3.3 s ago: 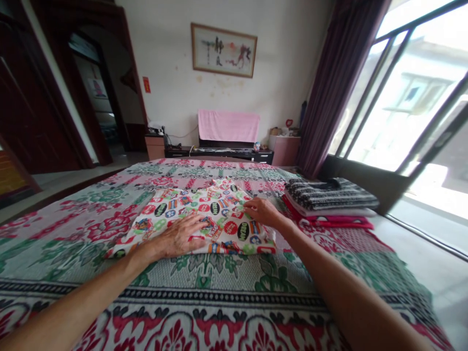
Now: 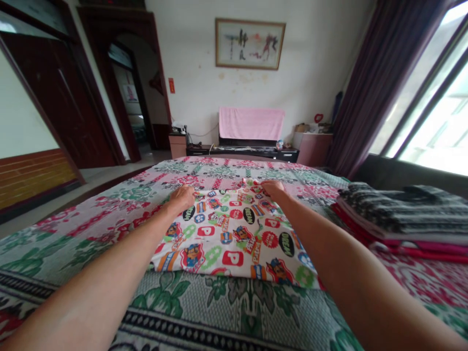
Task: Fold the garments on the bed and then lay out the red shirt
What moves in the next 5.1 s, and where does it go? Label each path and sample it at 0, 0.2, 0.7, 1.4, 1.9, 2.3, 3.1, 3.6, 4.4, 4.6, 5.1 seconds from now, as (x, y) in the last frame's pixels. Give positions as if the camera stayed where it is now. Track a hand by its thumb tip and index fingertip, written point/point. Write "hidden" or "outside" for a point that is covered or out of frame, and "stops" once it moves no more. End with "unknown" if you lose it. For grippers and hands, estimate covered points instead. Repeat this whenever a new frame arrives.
white cartoon-print shirt: (229, 229) (229, 227) (233, 235) (231, 234) (234, 233) (233, 233) (233, 234) (233, 234) (235, 237) stops
left hand: (192, 197)/(193, 196) (188, 196)/(193, 196) (182, 204)/(189, 203) (184, 203)/(186, 204) (185, 203)/(184, 209) (186, 205)/(184, 208) (186, 207)/(183, 210) (184, 209)/(181, 210) (177, 194)/(178, 196) (174, 197)/(177, 196) (179, 206)/(180, 206)
right hand: (258, 184)/(258, 184) (262, 177)/(263, 176) (290, 200)/(282, 196) (272, 204)/(269, 208) (282, 197)/(282, 204) (283, 205)/(282, 206) (276, 204)/(269, 202) (261, 217)/(258, 220) (263, 204)/(257, 206) (261, 213)/(251, 215) (259, 220)/(250, 217)

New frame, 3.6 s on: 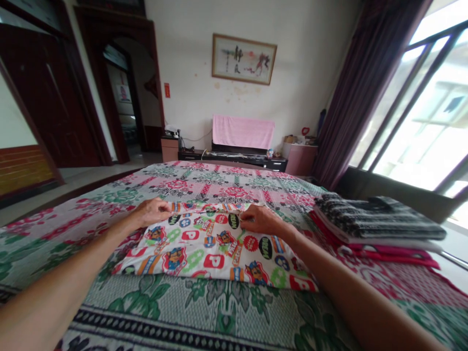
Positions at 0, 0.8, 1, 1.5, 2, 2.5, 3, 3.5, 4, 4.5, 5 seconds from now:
left hand: (170, 213)/(168, 215) (164, 199)/(165, 200) (161, 201)/(165, 201) (166, 210)/(167, 211) (162, 212)/(164, 214) (177, 205)/(181, 202) (185, 218)/(180, 205) stops
right hand: (244, 222)/(242, 225) (246, 210)/(241, 212) (245, 218)/(236, 220) (242, 225)/(234, 222) (248, 216)/(241, 221) (235, 222)/(226, 215) (236, 221)/(227, 211) (258, 215)/(255, 206) (258, 216)/(257, 212) (257, 217)/(253, 207) (254, 228)/(244, 230)

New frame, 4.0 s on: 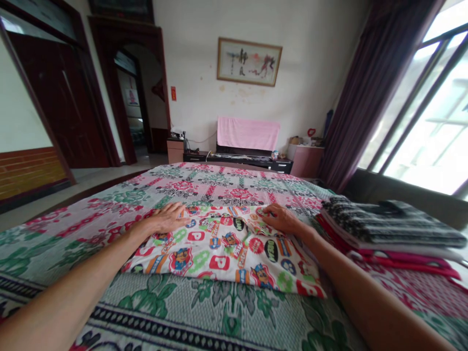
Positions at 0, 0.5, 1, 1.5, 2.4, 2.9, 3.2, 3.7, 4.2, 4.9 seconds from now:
white cartoon-print shirt: (223, 243) (223, 242) (222, 243) (223, 244) (227, 244) (225, 244) (227, 246) (220, 242) (215, 237) (238, 247)
right hand: (263, 218)/(262, 214) (263, 219)/(258, 209) (259, 230)/(249, 232) (259, 224)/(257, 227) (247, 226)/(238, 221) (205, 212)/(197, 212) (189, 208)/(181, 204) (180, 206)/(178, 208) (186, 190)/(184, 188) (226, 208)/(223, 204)

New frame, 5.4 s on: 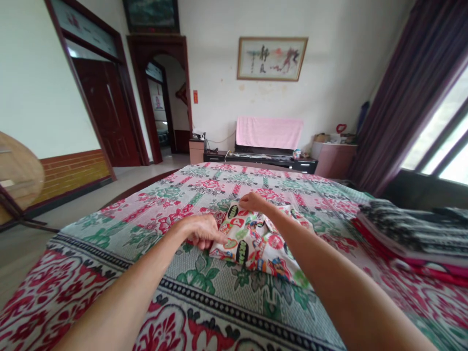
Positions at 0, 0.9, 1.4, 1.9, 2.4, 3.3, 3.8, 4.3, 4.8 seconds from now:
white cartoon-print shirt: (263, 242) (256, 237) (248, 236) (247, 236) (249, 236) (250, 234) (249, 234) (248, 234) (266, 235)
left hand: (232, 243)/(212, 247) (216, 210)/(218, 211) (223, 199)/(223, 200) (223, 198)/(220, 203) (221, 200)/(219, 204) (219, 230)/(200, 236) (210, 234)/(198, 235) (220, 214)/(216, 215) (276, 239)/(269, 242)
right hand: (243, 203)/(242, 207) (253, 196)/(249, 198) (253, 203)/(252, 209) (250, 202)/(250, 208) (248, 206)/(245, 205) (233, 199)/(228, 200) (218, 202)/(221, 201) (227, 181)/(228, 185) (273, 203)/(275, 207)

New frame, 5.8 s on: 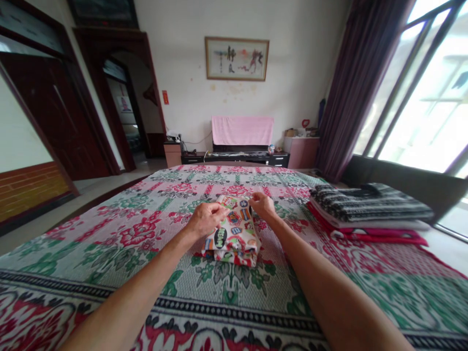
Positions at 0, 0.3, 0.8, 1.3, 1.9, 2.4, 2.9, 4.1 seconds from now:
white cartoon-print shirt: (233, 230) (234, 230) (234, 231) (232, 231) (226, 230) (214, 222) (218, 221) (214, 221)
left hand: (230, 210)/(228, 219) (236, 238)/(234, 220) (238, 248)/(235, 225) (218, 241)/(198, 248) (207, 230)/(204, 227) (190, 207)/(186, 203) (194, 223)/(188, 203) (193, 220)/(185, 224)
right hand: (250, 201)/(249, 197) (245, 207)/(240, 204) (246, 208)/(245, 202) (239, 201)/(244, 203) (239, 199)/(243, 202) (243, 206)/(245, 204) (248, 204)/(248, 210) (241, 214)/(249, 217)

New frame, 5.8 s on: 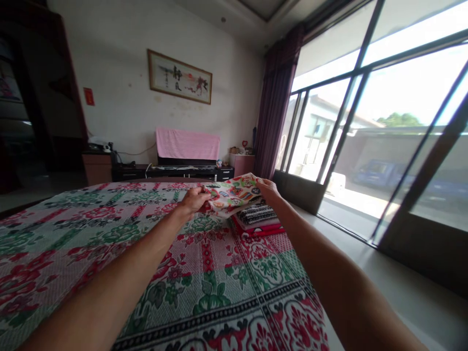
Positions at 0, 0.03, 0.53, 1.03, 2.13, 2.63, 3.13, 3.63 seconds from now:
white cartoon-print shirt: (233, 194) (236, 194) (262, 203) (263, 207) (255, 207) stops
left hand: (214, 197)/(214, 193) (219, 197)/(218, 193) (243, 198)/(239, 194) (179, 234)/(183, 230) (112, 256)/(117, 248) stops
right hand: (254, 185)/(251, 182) (257, 184)/(255, 182) (279, 188)/(283, 181) (250, 208)/(252, 210) (182, 241)/(176, 243) stops

